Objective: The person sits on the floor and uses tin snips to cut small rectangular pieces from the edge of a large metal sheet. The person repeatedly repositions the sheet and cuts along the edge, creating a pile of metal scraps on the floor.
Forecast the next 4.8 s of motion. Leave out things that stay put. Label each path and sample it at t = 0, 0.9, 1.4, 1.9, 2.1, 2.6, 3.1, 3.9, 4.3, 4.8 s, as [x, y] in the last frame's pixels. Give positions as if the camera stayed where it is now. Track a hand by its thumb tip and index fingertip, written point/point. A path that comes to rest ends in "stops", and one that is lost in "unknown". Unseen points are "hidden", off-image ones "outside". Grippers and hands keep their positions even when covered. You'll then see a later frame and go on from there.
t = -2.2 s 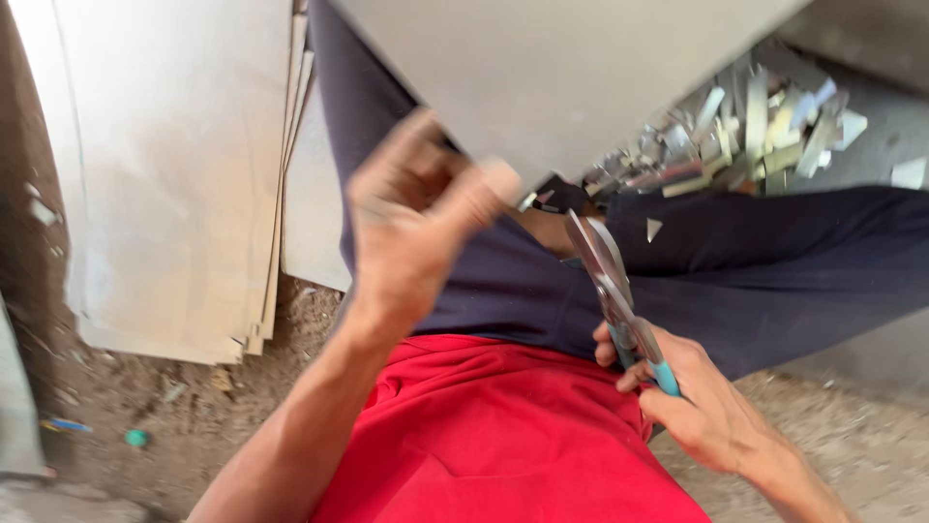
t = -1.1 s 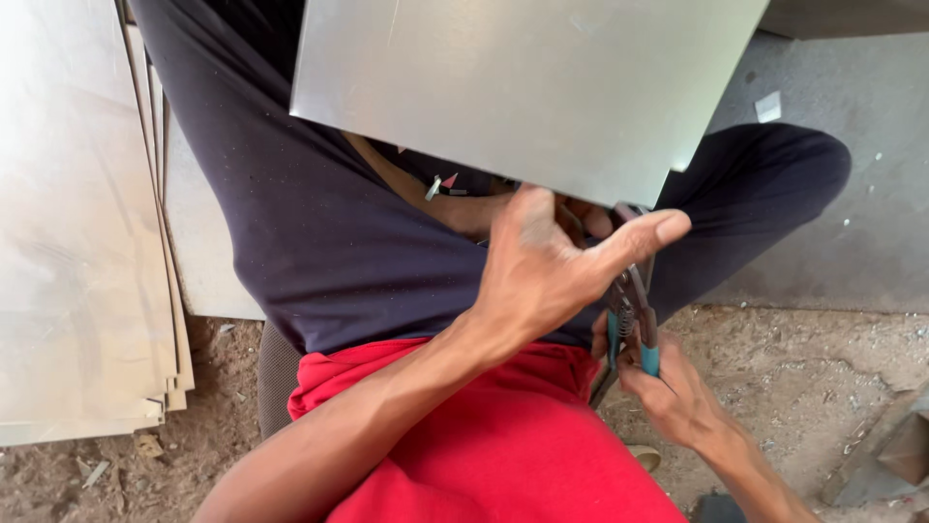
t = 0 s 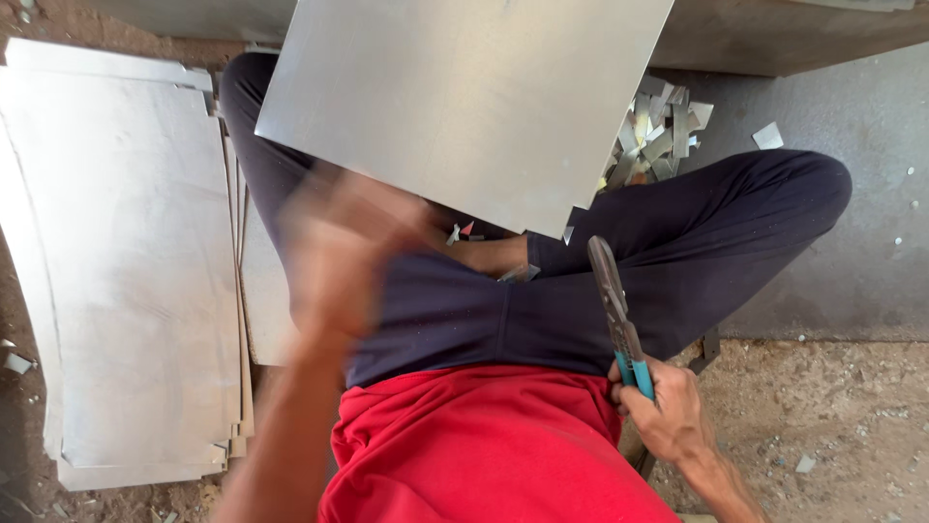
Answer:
tin snips with teal handles: [620, 323] [501, 287] [566, 325] [601, 313] [583, 299] [535, 212] [559, 224] [574, 269] [555, 258] [612, 300]
rectangular metal sheet: [464, 94] [549, 98] [596, 55] outside outside outside outside [612, 78] [604, 84] [577, 99]
left hand: [384, 184]/[400, 188] [409, 201]/[369, 191] [468, 72]/[472, 98] [428, 72]/[445, 75] [471, 110]/[488, 128] [392, 138]/[380, 120] outside/[394, 28] [487, 148]/[497, 142] [486, 164]/[489, 160] [543, 75]/[547, 125]
right hand: [628, 381]/[615, 379] [522, 367]/[500, 326] [587, 387]/[580, 379] [608, 382]/[594, 374] [600, 356]/[586, 354] [576, 266]/[545, 242] [609, 283]/[614, 280] [576, 356]/[547, 326] [549, 331]/[535, 312] [592, 364]/[572, 323]

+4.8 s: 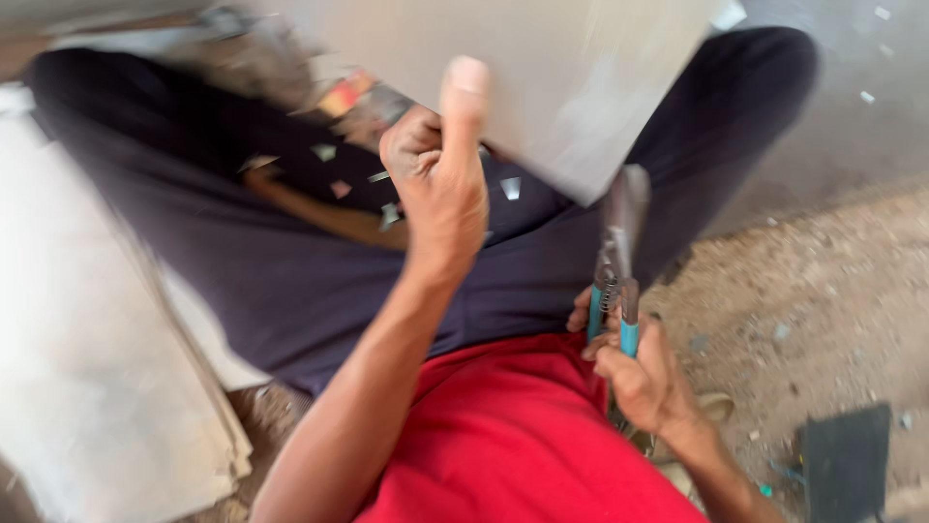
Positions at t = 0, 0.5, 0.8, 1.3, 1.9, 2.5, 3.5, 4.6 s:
tin snips with teal handles: [615, 269] [587, 227] [591, 219] [581, 265] [507, 247] [489, 239] [590, 233] [583, 215]
rectangular metal sheet: [530, 65] [436, 75] [420, 76] [133, 171] [142, 155] [110, 140] [482, 74] [334, 75]
left hand: [479, 47]/[500, 105] [565, 119]/[563, 98] [567, 120]/[565, 101] [332, 185]/[316, 169] [342, 227]/[345, 222] [339, 240]/[334, 236] [604, 144]/[583, 131] [550, 130]/[540, 113]
right hand: [607, 347]/[577, 300] [572, 319]/[549, 278] [576, 304]/[553, 298] [608, 347]/[571, 307] [550, 335]/[515, 293] [524, 302]/[529, 302] [564, 325]/[543, 285] [588, 313]/[556, 269]

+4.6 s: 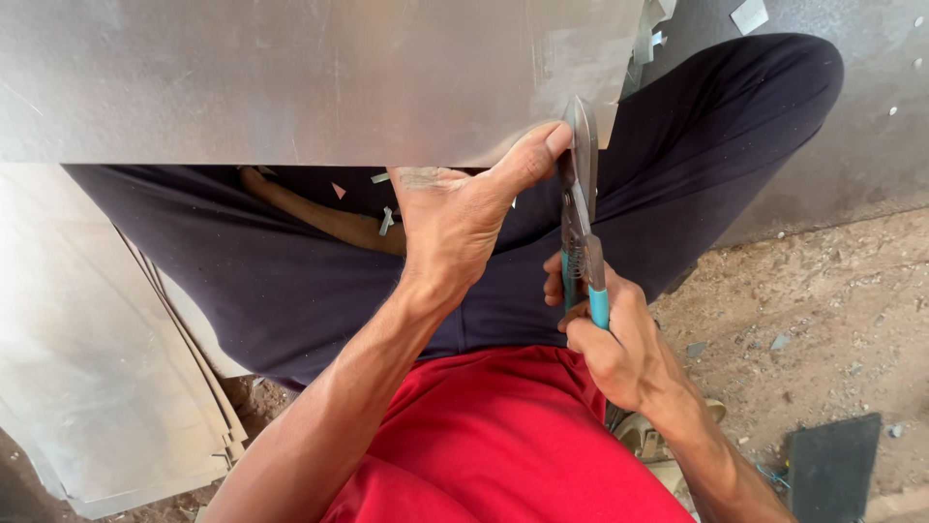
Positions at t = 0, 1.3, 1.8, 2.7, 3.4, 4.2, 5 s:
tin snips with teal handles: [582, 225] [507, 247] [474, 226] [538, 225] [571, 216] [361, 155] [559, 220]
rectangular metal sheet: [319, 80] outside outside [90, 294] [74, 328] stops
left hand: [551, 141]/[542, 122] [288, 244]/[282, 168] [277, 230]/[265, 161] [109, 324]/[128, 322] [154, 62]/[79, 25] [72, 216]/[55, 221] [261, 22]/[323, 95]
right hand: [580, 325]/[552, 278] [564, 346]/[506, 288] [527, 303]/[521, 292] [564, 282]/[556, 281] [581, 271]/[564, 261] [432, 211]/[393, 180] [574, 286]/[561, 288]

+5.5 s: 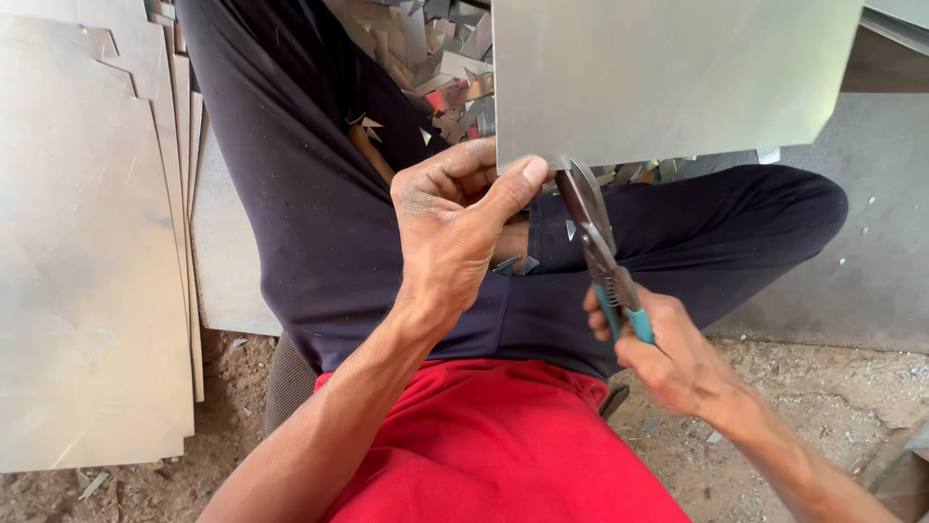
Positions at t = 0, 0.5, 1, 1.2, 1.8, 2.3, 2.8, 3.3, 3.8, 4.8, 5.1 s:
tin snips with teal handles: [602, 259] [618, 252] [632, 298] [639, 275] [619, 334] [576, 263] [585, 286] [617, 283] [624, 282] [658, 298] [660, 293]
rectangular metal sheet: [668, 76] [679, 93] [463, 77] [463, 70] [548, 93] [595, 73] [558, 76] [451, 27] [442, 46] [494, 39] [654, 4]
left hand: [531, 168]/[532, 156] [547, 32]/[509, 108] [665, 182]/[655, 174] [682, 178]/[674, 163] [562, 142]/[553, 140] [509, 209]/[490, 129] [498, 199]/[474, 170] [681, 197]/[665, 187] [673, 213]/[665, 194] [652, 254]/[634, 228] [562, 47]/[560, 44]
right hand: [622, 345]/[594, 311] [649, 316]/[642, 317] [608, 381]/[586, 345] [607, 357]/[591, 323] [630, 400]/[595, 359] [622, 352]/[566, 290] [613, 347]/[603, 341] [581, 366]/[565, 307] [585, 358]/[569, 326] [634, 354]/[621, 342] [627, 354]/[615, 345]

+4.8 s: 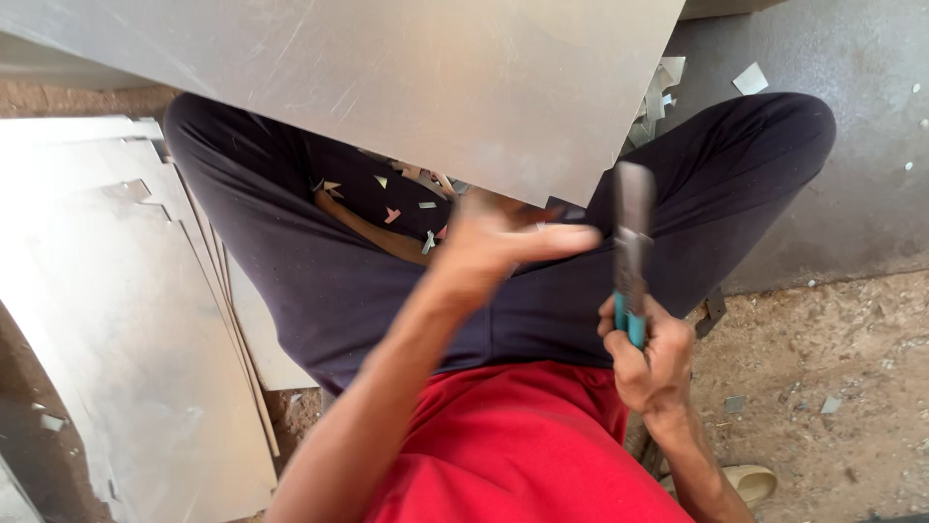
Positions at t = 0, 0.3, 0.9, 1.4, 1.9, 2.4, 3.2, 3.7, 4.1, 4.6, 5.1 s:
tin snips with teal handles: [630, 264] [638, 258] [454, 216] [474, 216] [577, 264] [578, 256] [577, 222] [583, 246] [486, 199] [512, 201] [525, 228]
rectangular metal sheet: [406, 73] outside [322, 28] [338, 42] [414, 94] [414, 120] [400, 114] [414, 55] [372, 44] [367, 52] [426, 69]
left hand: [566, 220]/[551, 200] [350, 70]/[373, 66] [276, 162]/[269, 115] [245, 84]/[262, 129] [534, 156]/[547, 159] [545, 173]/[551, 171] [537, 163]/[541, 163] [416, 134]/[415, 128] [328, 155]/[294, 99] [335, 166]/[304, 117] [416, 166]/[392, 115]
right hand: [617, 329]/[604, 318] [620, 331]/[606, 323] [481, 304]/[454, 275] [500, 278]/[491, 278] [551, 357]/[529, 292] [557, 348]/[537, 280] [541, 283]/[535, 281] [583, 304]/[573, 301] [522, 273]/[482, 239] [550, 262]/[530, 255] [534, 310]/[518, 286]

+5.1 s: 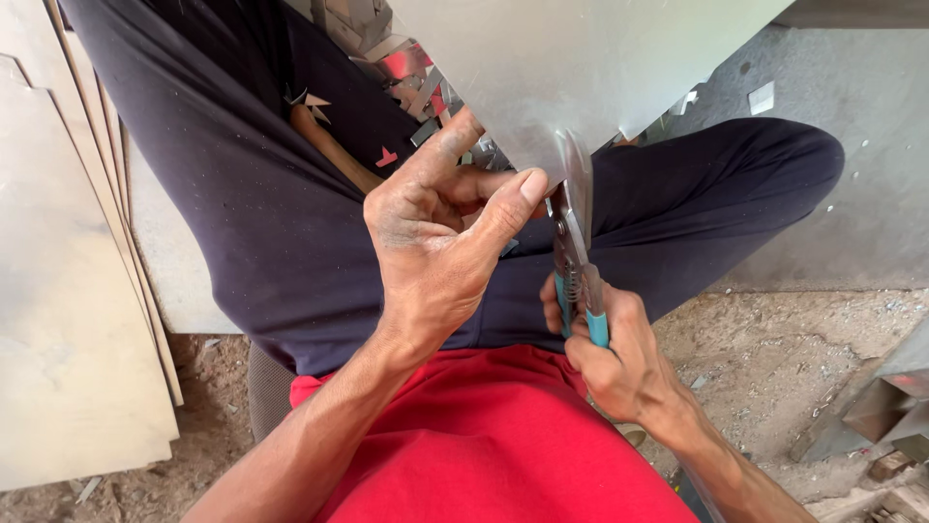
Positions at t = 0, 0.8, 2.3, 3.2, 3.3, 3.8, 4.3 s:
tin snips with teal handles: [576, 247] [584, 292] [649, 318] [581, 294] [581, 291] [569, 289] [592, 345]
rectangular metal sheet: [581, 65] outside [619, 91] [743, 138] [751, 140] [921, 3] [100, 249]
left hand: [532, 187]/[500, 104] [551, 174]/[559, 144] [657, 237]/[645, 223] [538, 222]/[509, 194] [541, 226]/[493, 201] outside outside
right hand: [579, 341]/[554, 306] [561, 343]/[549, 328] [598, 383]/[583, 351] [587, 376]/[556, 337] [587, 366]/[569, 345] [587, 332]/[590, 304] [346, 314]/[298, 252]

